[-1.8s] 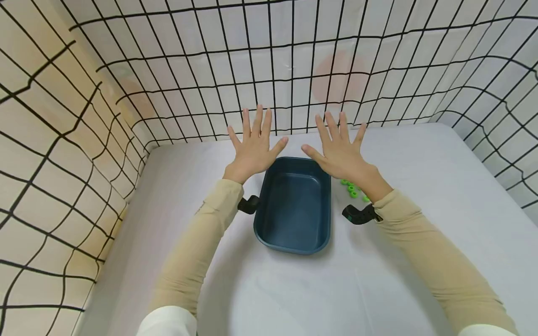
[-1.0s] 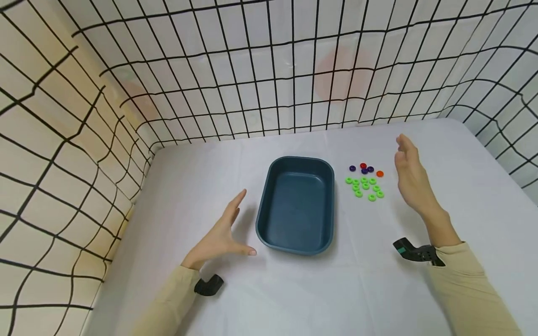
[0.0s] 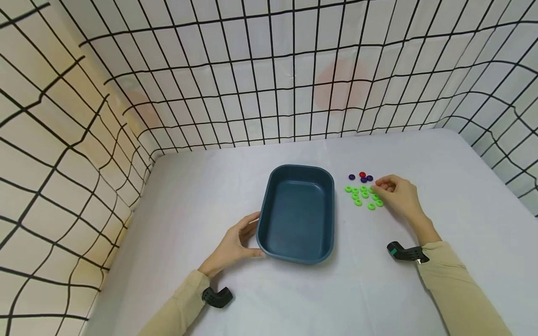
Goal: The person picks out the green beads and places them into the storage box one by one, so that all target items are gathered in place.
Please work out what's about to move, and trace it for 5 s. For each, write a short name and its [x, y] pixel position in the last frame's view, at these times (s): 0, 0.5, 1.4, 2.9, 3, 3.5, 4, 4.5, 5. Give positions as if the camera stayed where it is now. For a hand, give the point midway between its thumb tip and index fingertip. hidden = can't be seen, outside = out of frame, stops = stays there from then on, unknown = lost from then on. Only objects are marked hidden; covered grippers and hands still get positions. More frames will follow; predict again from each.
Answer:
green ring bead: [372, 189] [372, 190] [371, 191] [280, 201] [278, 211] [276, 229] stops
right hand: [378, 185] [377, 187] [376, 189] [284, 200] [282, 210] [279, 227] [278, 227] [311, 186] [385, 191]

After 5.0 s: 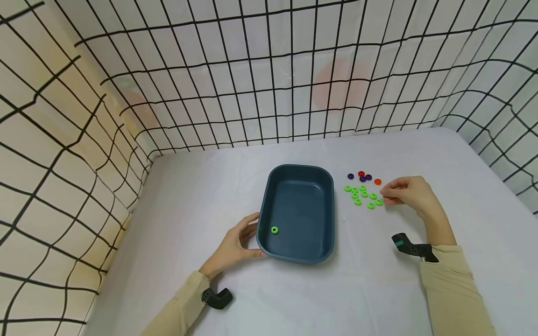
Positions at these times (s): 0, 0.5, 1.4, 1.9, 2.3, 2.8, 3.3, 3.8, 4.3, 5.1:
green ring bead: [379, 202] [379, 202] [378, 202] [378, 202] [377, 202] [358, 184] [284, 194] [276, 219] stops
right hand: [384, 190] [387, 197] [381, 200] [381, 200] [380, 199] [361, 178] [288, 194] [279, 218] [277, 223] [285, 188]

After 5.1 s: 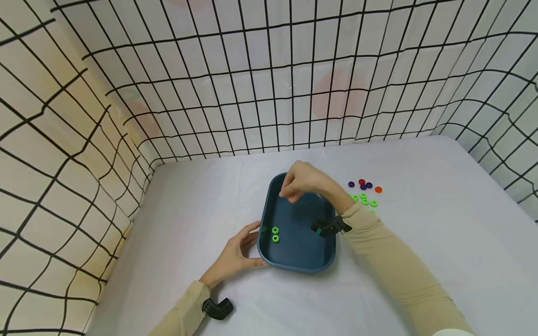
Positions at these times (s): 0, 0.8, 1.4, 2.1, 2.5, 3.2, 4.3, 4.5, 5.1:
green ring bead: [374, 203] [374, 203] [374, 203] [372, 203] [370, 203] [370, 205] [367, 203] [365, 202] [319, 177]
right hand: [286, 195] [387, 197] [383, 201] [380, 201] [375, 202] [376, 201] [370, 199] [369, 197] [322, 176]

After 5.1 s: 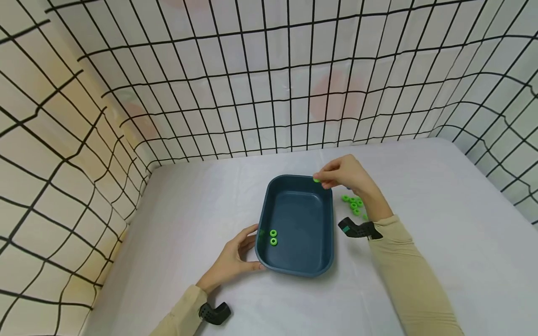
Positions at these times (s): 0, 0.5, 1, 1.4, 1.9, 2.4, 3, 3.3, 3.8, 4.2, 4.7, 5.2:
green ring bead: [317, 179] [275, 213] [274, 224] stops
green ring bead: [366, 217] [366, 217] [366, 217] [366, 217] [366, 217] [366, 217] [369, 215] [370, 216] [364, 201] [321, 178] [280, 198] [277, 211]
right hand: [319, 178] [278, 212] [276, 221] [289, 191] [375, 197] [374, 215] [373, 217] [373, 217] [368, 202] [324, 182] [283, 199] [280, 213]

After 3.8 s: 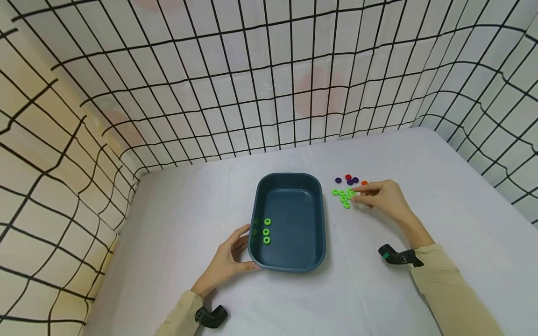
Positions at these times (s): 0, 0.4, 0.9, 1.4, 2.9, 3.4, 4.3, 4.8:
green ring bead: [351, 194] [308, 175] [269, 196] [268, 210] stops
right hand: [355, 195] [312, 178] [273, 198] [271, 211] [315, 175] [353, 199] [351, 205] [351, 206]

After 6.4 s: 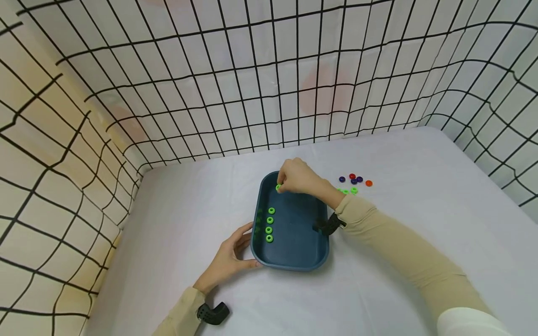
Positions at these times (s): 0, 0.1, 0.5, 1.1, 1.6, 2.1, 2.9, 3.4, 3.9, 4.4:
green ring bead: [278, 188] [275, 192] [273, 201] stops
right hand: [281, 189] [279, 193] [278, 201] [278, 205] [277, 185] [340, 175] [360, 187] stops

